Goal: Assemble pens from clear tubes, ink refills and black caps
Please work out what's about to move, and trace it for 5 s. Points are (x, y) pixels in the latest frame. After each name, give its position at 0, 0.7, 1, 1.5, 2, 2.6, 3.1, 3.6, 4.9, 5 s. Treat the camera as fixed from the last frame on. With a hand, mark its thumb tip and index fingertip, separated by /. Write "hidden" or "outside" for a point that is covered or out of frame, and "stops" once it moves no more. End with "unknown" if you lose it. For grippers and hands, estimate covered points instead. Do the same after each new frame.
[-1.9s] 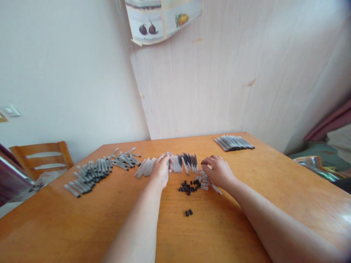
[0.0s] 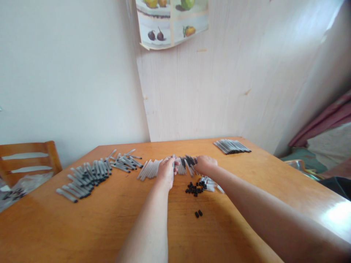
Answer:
clear pen tube: (173, 164) (177, 165) (181, 167) (185, 169) (187, 170) (188, 171) (190, 177) (189, 180) (189, 175) (189, 175)
black ink refill: hidden (206, 150) (210, 150) (210, 153) (211, 155) (211, 156) (209, 160) (207, 162) hidden hidden
left hand: (176, 158)/(177, 159) (181, 159)/(181, 159) (186, 160)/(187, 160) (192, 164)/(195, 165) (194, 166)/(197, 166) (196, 169)/(199, 170) (198, 172)/(202, 174) (200, 173)/(203, 174) (198, 168)/(198, 170) (197, 168)/(197, 170)
right hand: (195, 168)/(197, 166) (211, 156)/(210, 154) (217, 153)/(216, 152) (221, 148)/(218, 150) (221, 149)/(218, 148) (220, 149)/(216, 149) (216, 151)/(219, 150) (218, 150)/(217, 152) (207, 163)/(204, 165) (209, 164)/(207, 165)

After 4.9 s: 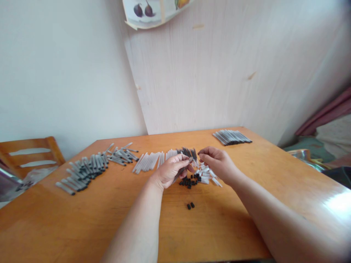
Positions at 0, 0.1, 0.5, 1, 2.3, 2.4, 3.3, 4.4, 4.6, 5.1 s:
small black end cap: (192, 205) (192, 205) (192, 205) (193, 205) (197, 158) (197, 158) (196, 161) stops
left hand: (191, 161)/(191, 162) (190, 161)/(190, 163) (189, 160)/(189, 162) (189, 161)/(188, 162) (192, 164)/(193, 166) (192, 164)/(193, 165) (193, 165)/(193, 167) (195, 164)/(196, 168) stops
right hand: (201, 156)/(198, 157) (203, 157)/(202, 158) (206, 182)/(204, 183) (200, 210)/(195, 206) (200, 161)/(195, 161) (199, 161)/(195, 161) (199, 163)/(195, 164) (199, 158)/(200, 164) stops

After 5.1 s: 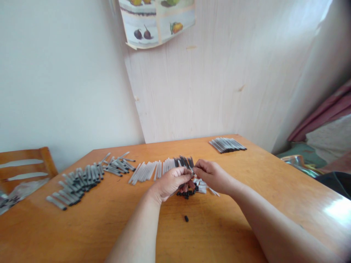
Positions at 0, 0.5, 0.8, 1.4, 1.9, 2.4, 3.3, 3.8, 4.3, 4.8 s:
clear pen tube: (184, 178) (179, 175) (181, 167) (178, 166) (179, 164) (179, 163) (181, 161) (177, 162) stops
small black end cap: (193, 172) (181, 158) (176, 153) (169, 156) (168, 156) (168, 156) (171, 153) (163, 152) stops
clear pen cap: hidden hidden hidden hidden hidden hidden hidden hidden (200, 189) (196, 178)
left hand: (192, 175)/(193, 179) (183, 163)/(180, 163) (181, 160)/(177, 158) (170, 157)/(170, 156) (169, 157)/(169, 154) (169, 157)/(168, 154) (172, 155)/(174, 153) (177, 158)/(179, 159) stops
right hand: (194, 169)/(198, 175) (188, 170)/(193, 177) (182, 181)/(187, 185) (185, 177)/(189, 179) (186, 173)/(189, 175) (186, 172)/(189, 174) (189, 167)/(190, 176) (200, 178)/(200, 179) (205, 193)/(206, 194) (198, 179)/(197, 181)

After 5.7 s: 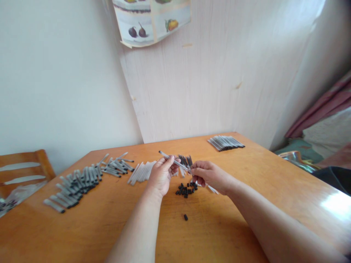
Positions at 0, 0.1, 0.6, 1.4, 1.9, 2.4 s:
clear pen tube: (174, 161) (174, 161) (176, 161) (175, 161) (176, 158) (181, 165)
small black end cap: (160, 152) (160, 152) (161, 152) (161, 153) (176, 151) hidden
left hand: (175, 158)/(175, 158) (175, 158)/(175, 158) (177, 158)/(177, 159) (179, 157)/(178, 160) (183, 161)/(182, 157) (182, 167)/(185, 163)
right hand: (192, 173)/(191, 175) (191, 172)/(191, 175) (190, 171)/(190, 174) (190, 169)/(192, 172) (193, 161)/(195, 165) (193, 163)/(196, 168)

